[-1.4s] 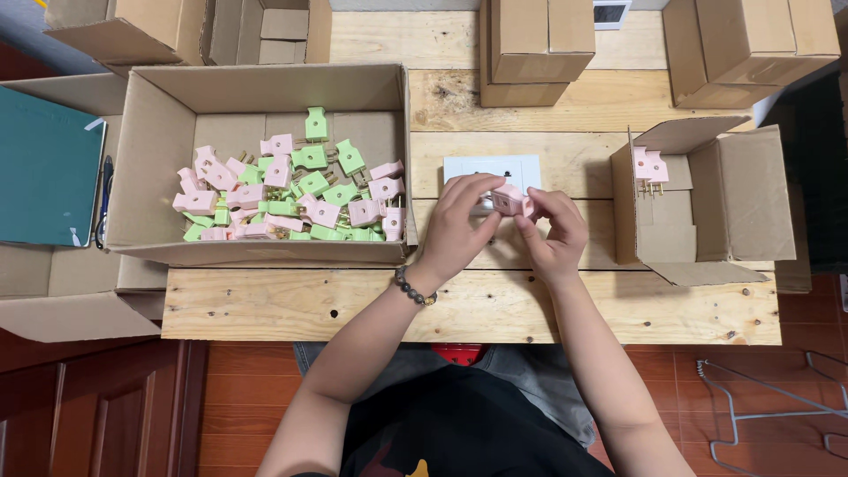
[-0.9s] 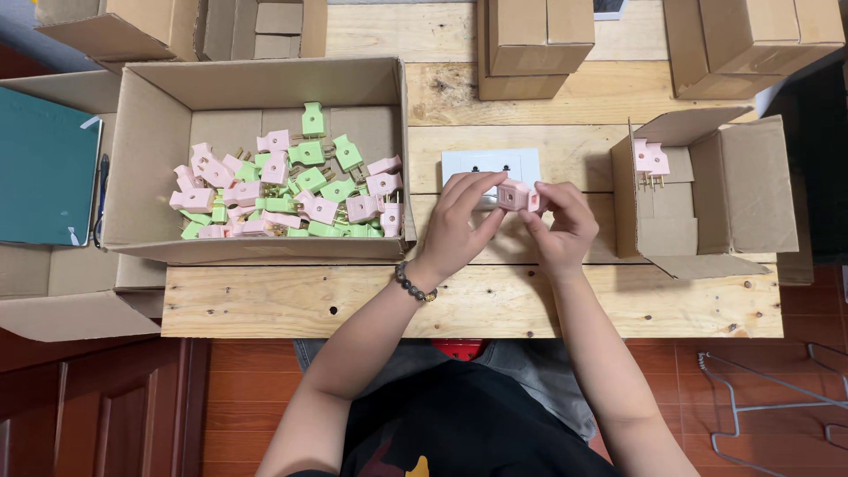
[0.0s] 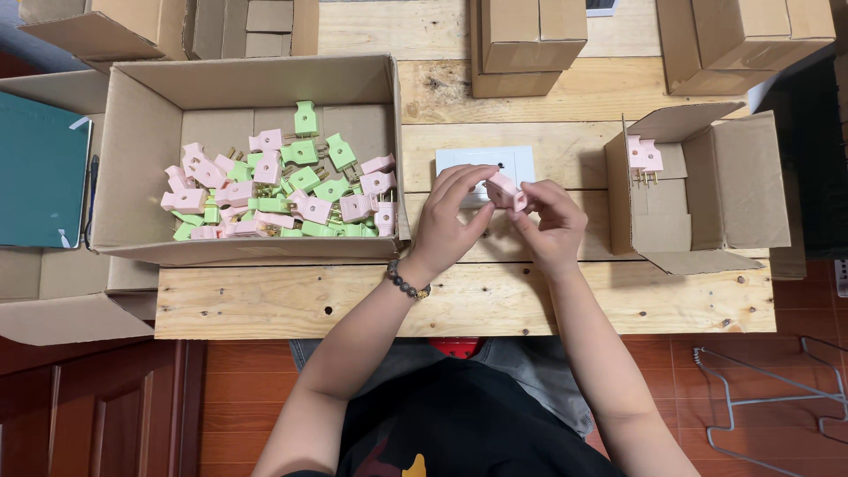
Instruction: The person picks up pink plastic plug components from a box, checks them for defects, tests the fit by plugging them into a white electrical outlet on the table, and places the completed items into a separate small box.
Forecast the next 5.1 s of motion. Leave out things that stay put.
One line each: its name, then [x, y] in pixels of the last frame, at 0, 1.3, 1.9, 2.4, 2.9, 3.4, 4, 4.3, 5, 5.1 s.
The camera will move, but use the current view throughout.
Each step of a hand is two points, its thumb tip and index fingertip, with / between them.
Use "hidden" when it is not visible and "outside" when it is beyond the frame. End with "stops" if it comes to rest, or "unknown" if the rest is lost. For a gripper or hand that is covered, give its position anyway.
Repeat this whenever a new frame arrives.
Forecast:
pink plastic plug: [505, 192] [493, 196] [465, 177] [472, 168] [479, 160] [486, 152] hidden hidden hidden hidden
left hand: [491, 201]/[493, 168] [509, 213]/[488, 182] [461, 189]/[455, 169] [481, 163]/[481, 151] [475, 180]/[470, 159] [486, 162]/[481, 142] [501, 169]/[506, 157] [518, 148]/[520, 149] [504, 189]/[501, 167] [499, 187]/[502, 158]
right hand: [510, 210]/[525, 183] [513, 195]/[515, 179] [486, 195]/[518, 148] [486, 194]/[516, 149] [485, 199]/[507, 139] stops

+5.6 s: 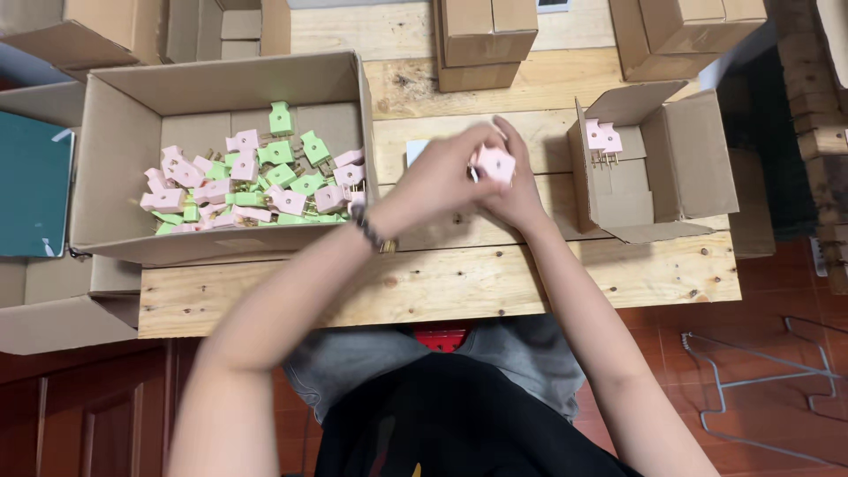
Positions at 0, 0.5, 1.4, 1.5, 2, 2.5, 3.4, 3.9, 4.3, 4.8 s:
pink plastic plug: [494, 164] [491, 246] [620, 129] [618, 131] [610, 131] stops
left hand: [503, 189]/[497, 151] [490, 279]/[499, 217] [412, 312]/[419, 289] [411, 310]/[417, 289] [365, 281]/[374, 263] [243, 149]/[231, 139] [303, 169]/[329, 148] [204, 168]/[213, 174] [227, 184]/[226, 179] [227, 132]/[227, 112]
right hand: [463, 187]/[498, 118] [497, 260]/[493, 234] [626, 134]/[635, 120] [626, 135]/[634, 128] [625, 122]/[675, 73] [437, 265]/[436, 263] [442, 258]/[440, 258] stops

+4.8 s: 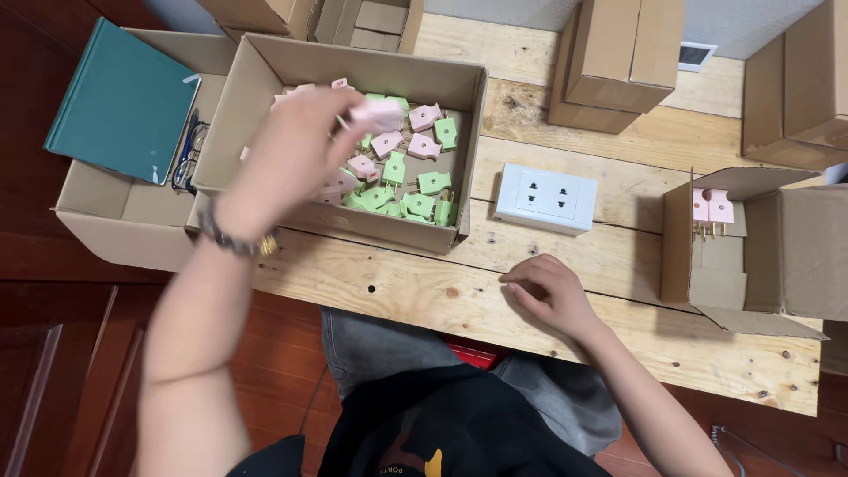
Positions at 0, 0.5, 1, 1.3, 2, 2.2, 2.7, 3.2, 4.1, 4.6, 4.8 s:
pink plastic plug: [375, 115] [534, 251] [599, 221] [577, 223] [574, 223] [573, 229] [578, 225] [572, 226] [575, 224] [576, 225] [571, 232]
left hand: [361, 122]/[366, 102] [503, 270]/[509, 242] [571, 256]/[583, 213] [576, 237]/[584, 203] [562, 231]/[570, 201] [555, 225]/[570, 196] [567, 237]/[559, 219] [555, 227]/[567, 200] [559, 229]/[570, 202] [568, 245]/[584, 207] [563, 239]/[579, 208]
right hand: [509, 285]/[503, 279] [541, 266]/[546, 235] [611, 231]/[607, 204] [585, 236]/[589, 208] [589, 241]/[589, 213] [587, 246]/[592, 219] [603, 237]/[583, 216] [592, 243]/[592, 210] [587, 250]/[583, 216] [566, 243]/[571, 207] [561, 251]/[568, 210]

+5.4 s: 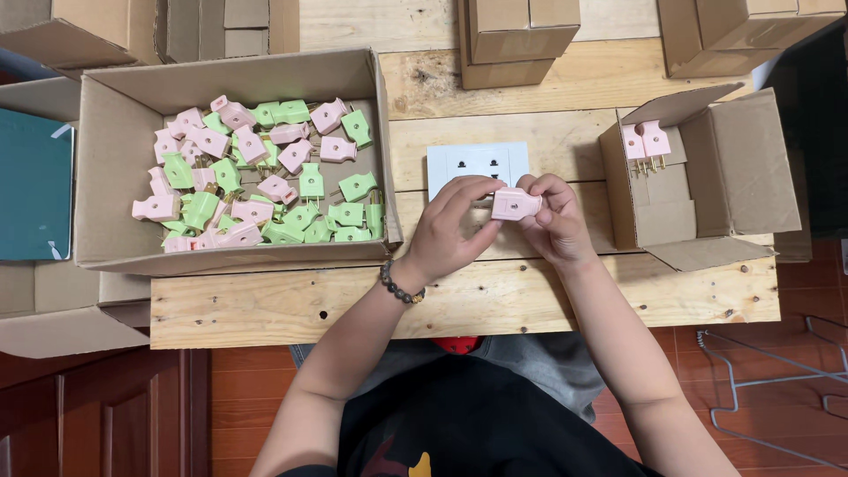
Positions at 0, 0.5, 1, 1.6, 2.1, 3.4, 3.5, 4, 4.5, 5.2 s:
left hand: [498, 217]/[502, 183] [502, 218]/[499, 179] [504, 219]/[500, 185] [496, 217]/[500, 181] [498, 218]/[506, 182] [490, 210]/[492, 189] [492, 213]/[491, 180] [506, 225]/[513, 209] [497, 214]/[493, 185] [499, 217]/[501, 188]
right hand: [537, 214]/[533, 193] [543, 201]/[534, 188] [549, 203]/[535, 192] [539, 204]/[529, 196] [538, 212]/[524, 197] [537, 208]/[526, 195] [538, 201]/[522, 190] [511, 207]/[493, 203] [529, 203]/[512, 202] [538, 199]/[533, 190]

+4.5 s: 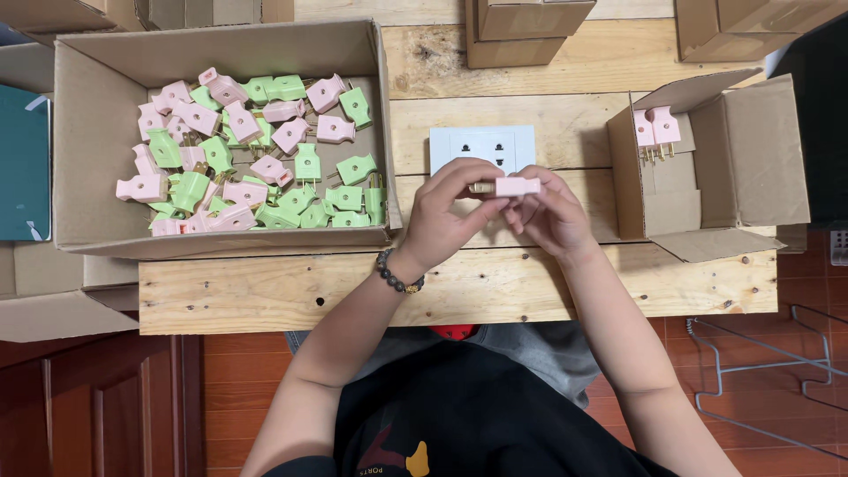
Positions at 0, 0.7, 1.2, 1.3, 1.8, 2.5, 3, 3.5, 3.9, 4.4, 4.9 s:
pink plastic plug: [515, 187] [516, 191] [512, 196] [514, 195] [513, 184] [523, 188] [520, 186] [512, 193] [517, 185] [505, 186] [494, 145]
left hand: [503, 199]/[501, 168] [505, 202]/[509, 171] [501, 198]/[517, 172] [499, 197]/[517, 171] [501, 194]/[509, 150] [507, 202]/[516, 168] [503, 198]/[511, 173] [501, 198]/[509, 166] [517, 213]/[511, 172] [507, 210]/[508, 172] [491, 157]/[491, 131]
right hand: [534, 188]/[516, 186] [543, 183]/[538, 175] [528, 206]/[527, 189] [522, 204]/[521, 184] [532, 200]/[536, 178] [516, 197]/[541, 184] [524, 189]/[533, 181] [535, 193]/[528, 177] [527, 194]/[525, 165] [506, 205]/[513, 169] [491, 204]/[530, 115]

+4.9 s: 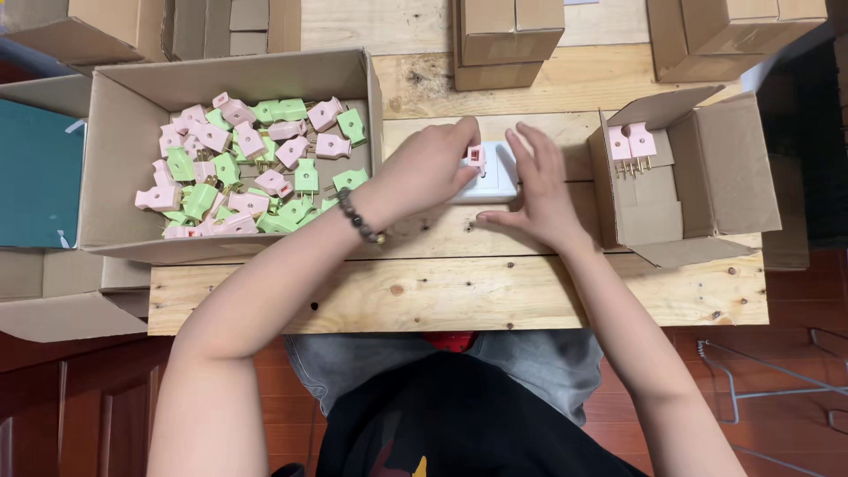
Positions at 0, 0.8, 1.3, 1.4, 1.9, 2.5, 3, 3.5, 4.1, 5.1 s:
pink plastic plug: [474, 159] [485, 145] [491, 136] [475, 142] hidden hidden [479, 136] [719, 139] hidden [662, 146]
left hand: [472, 170]/[472, 146] [485, 166]/[493, 171] [498, 152]/[491, 125] [475, 155]/[483, 141] [445, 155]/[457, 159] [454, 174]/[469, 144] [495, 158]/[483, 128] [710, 133]/[743, 110] [666, 129]/[679, 138] [328, 125]/[321, 103]
right hand: [475, 214]/[507, 131] [482, 194]/[496, 148] [486, 194]/[489, 153] [486, 193]/[490, 151] [485, 193]/[489, 148] [484, 193]/[489, 146] [486, 192]/[490, 150] [492, 198]/[498, 173] [490, 171]/[499, 138] [491, 200]/[494, 154]

